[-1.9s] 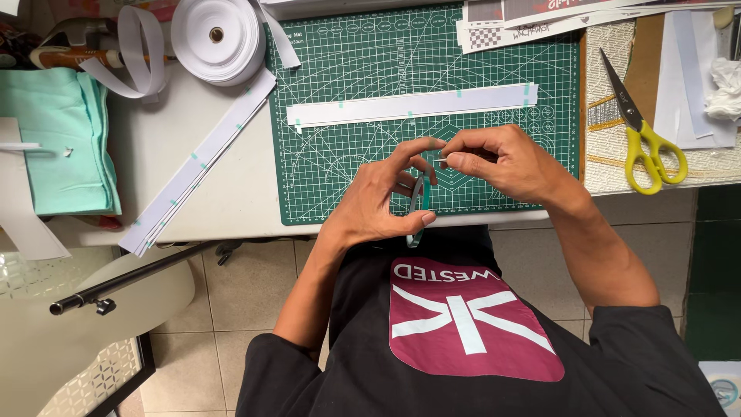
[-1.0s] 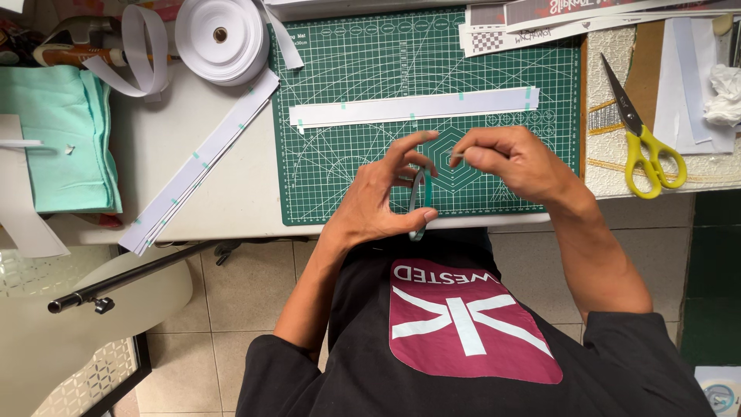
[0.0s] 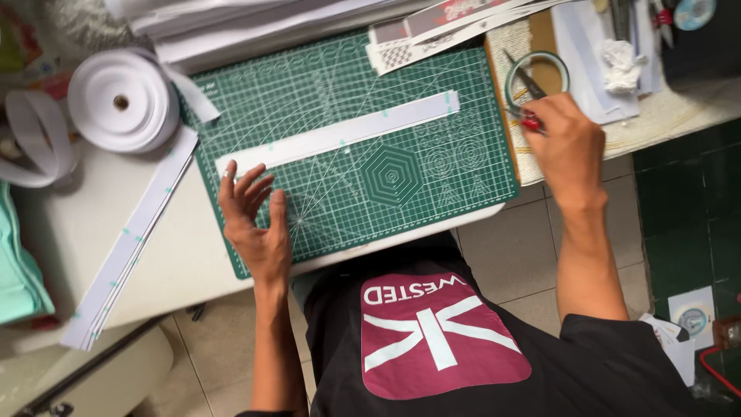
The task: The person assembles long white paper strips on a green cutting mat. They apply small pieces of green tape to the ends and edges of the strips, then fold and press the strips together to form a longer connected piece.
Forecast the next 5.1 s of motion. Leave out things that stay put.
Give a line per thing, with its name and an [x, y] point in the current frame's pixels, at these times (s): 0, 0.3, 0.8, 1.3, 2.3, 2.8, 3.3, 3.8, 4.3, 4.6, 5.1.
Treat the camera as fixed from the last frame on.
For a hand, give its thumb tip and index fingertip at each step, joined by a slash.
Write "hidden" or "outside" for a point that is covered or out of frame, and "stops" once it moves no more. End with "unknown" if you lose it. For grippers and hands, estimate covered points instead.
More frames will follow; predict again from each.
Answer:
red thread snips: [528, 119] [606, 71] hidden hidden hidden hidden hidden hidden hidden hidden hidden
left hand: [281, 191]/[232, 162] [277, 193]/[237, 171] [331, 196]/[268, 177] [326, 193]/[269, 170] [325, 180]/[267, 155] [324, 179]/[269, 155] [327, 181]/[270, 154] [330, 183]/[270, 155] stops
right hand: [520, 125]/[525, 107] [572, 92]/[580, 77] [372, 148]/[368, 130] [294, 169]/[294, 147] [237, 130]/[238, 112] [235, 134]/[237, 117] [233, 132]/[237, 119] [244, 131]/[238, 118] [253, 138]/[248, 122] [251, 139]/[245, 122] [250, 139]/[241, 121]

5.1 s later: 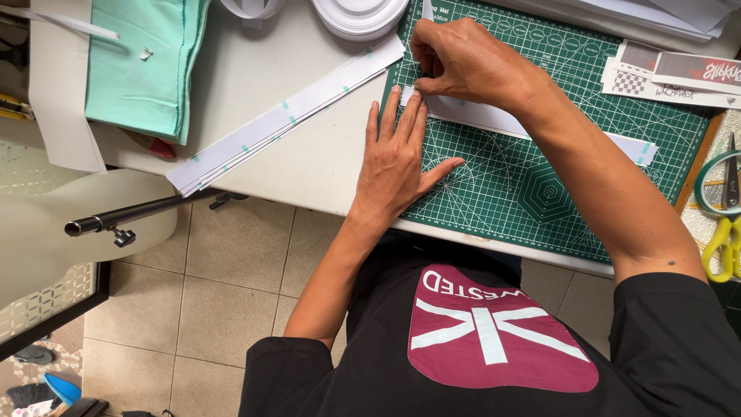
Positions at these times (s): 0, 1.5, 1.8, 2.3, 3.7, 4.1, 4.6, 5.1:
long white layered strip with green tape tabs: [516, 124] [516, 124] [516, 124] [524, 127] [677, 86] [626, 100] [555, 141] [628, 118]
left hand: [465, 166]/[422, 108] [429, 156]/[400, 100] [422, 153]/[401, 114] [365, 133]/[363, 135] [734, 19]/[723, 5] [649, 44]/[641, 36] [536, 124]/[533, 121] [648, 77]/[642, 57]
right hand: [417, 82]/[423, 60] [608, 158]/[640, 136] [617, 159]/[633, 145] [627, 155]/[655, 141] outside [691, 81]/[686, 52] [573, 156]/[581, 138] [539, 162]/[590, 73]

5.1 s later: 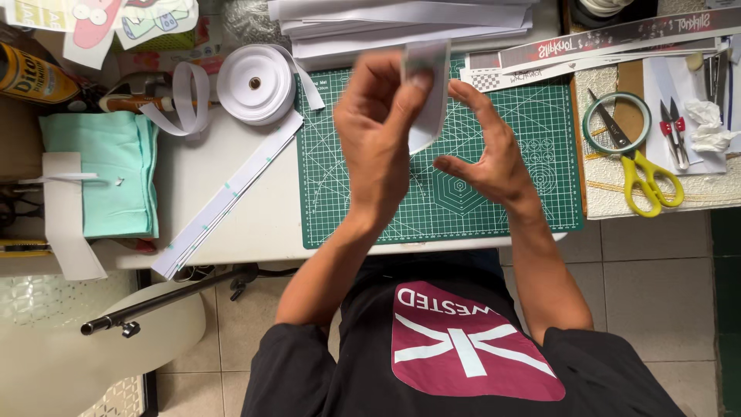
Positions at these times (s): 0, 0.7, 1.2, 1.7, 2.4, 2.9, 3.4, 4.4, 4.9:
long white layered strip with green tape tabs: [428, 116] [410, 128] [395, 140] [420, 168] [414, 159] stops
left hand: [421, 86]/[420, 74] [339, 80]/[351, 71] [301, 94]/[316, 85] [337, 119]/[341, 116] [354, 109]/[358, 104] [358, 111]/[363, 104] stops
right hand: [432, 169]/[448, 90] [465, 182]/[447, 173] [465, 190]/[451, 173] [479, 181]/[482, 165] [371, 107]/[362, 92] [375, 102]/[366, 93] [373, 96]/[365, 95] [364, 98]/[362, 95] [361, 96]/[359, 99]

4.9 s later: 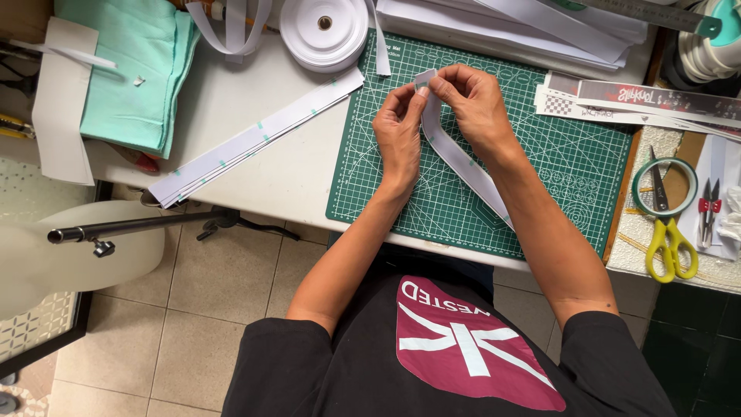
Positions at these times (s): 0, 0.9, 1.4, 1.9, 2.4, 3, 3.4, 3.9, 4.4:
left hand: [422, 92]/[424, 86] [412, 89]/[421, 82] [422, 99]/[422, 81] [421, 98]/[420, 82] [420, 95]/[421, 88] [415, 94]/[416, 92] [416, 93]/[414, 84] [438, 106]/[440, 99] [438, 98]/[442, 88]
right hand: [430, 77]/[425, 79] [429, 84]/[424, 84] [432, 73]/[428, 73] [429, 76]/[425, 76] [425, 83]/[422, 82] [423, 88]/[418, 84] [430, 85]/[425, 81] [449, 78]/[449, 57] [451, 126]/[448, 118]

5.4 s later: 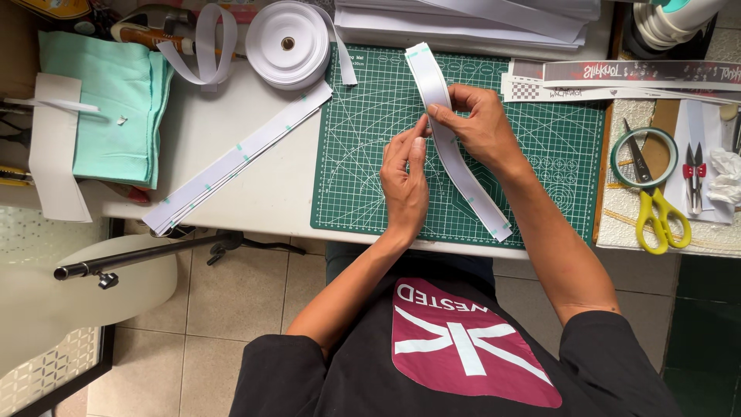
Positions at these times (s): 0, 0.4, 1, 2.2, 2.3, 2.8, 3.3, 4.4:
long white layered strip with green tape tabs: [448, 151] [446, 151] [442, 150] [438, 144] [438, 144] [435, 151] [437, 149] [436, 141]
left hand: [419, 139]/[427, 116] [413, 136]/[422, 116] [408, 132]/[419, 117] [413, 128]/[416, 121] [412, 128]/[414, 121] [409, 125]/[414, 126] [407, 125]/[412, 124] [389, 111]/[399, 112]
right hand: [431, 108]/[429, 107] [426, 110]/[424, 112] [422, 113]/[421, 112] [419, 118]/[417, 107] [418, 119]/[417, 107] [416, 125]/[414, 112] [420, 115]/[415, 109] [439, 140]/[437, 109]

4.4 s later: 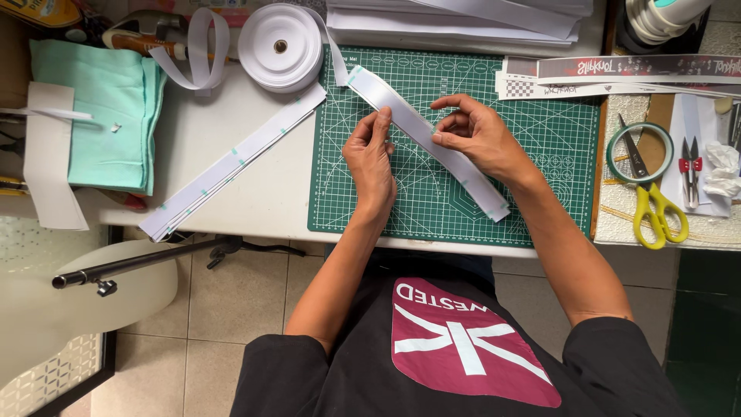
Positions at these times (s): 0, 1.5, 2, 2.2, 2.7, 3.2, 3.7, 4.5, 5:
long white layered strip with green tape tabs: [431, 140] [431, 136] [431, 135] [432, 134] [432, 135] [432, 135] [432, 140] [399, 143] [389, 161]
left hand: [383, 112]/[394, 113] [428, 137]/[435, 131] [428, 138]/[435, 132] [430, 137]/[436, 131] [432, 140]/[437, 135] [430, 140]/[437, 134] [391, 126]/[405, 127] [332, 123]/[346, 125] [324, 155]/[342, 161]
right hand: [434, 139]/[432, 108] [444, 134]/[443, 123] [443, 135]/[441, 126] [441, 135]/[440, 129] [442, 132]/[442, 132] [439, 133]/[437, 131] [451, 144]/[452, 143] [466, 148]/[451, 145] [457, 177]/[449, 141]

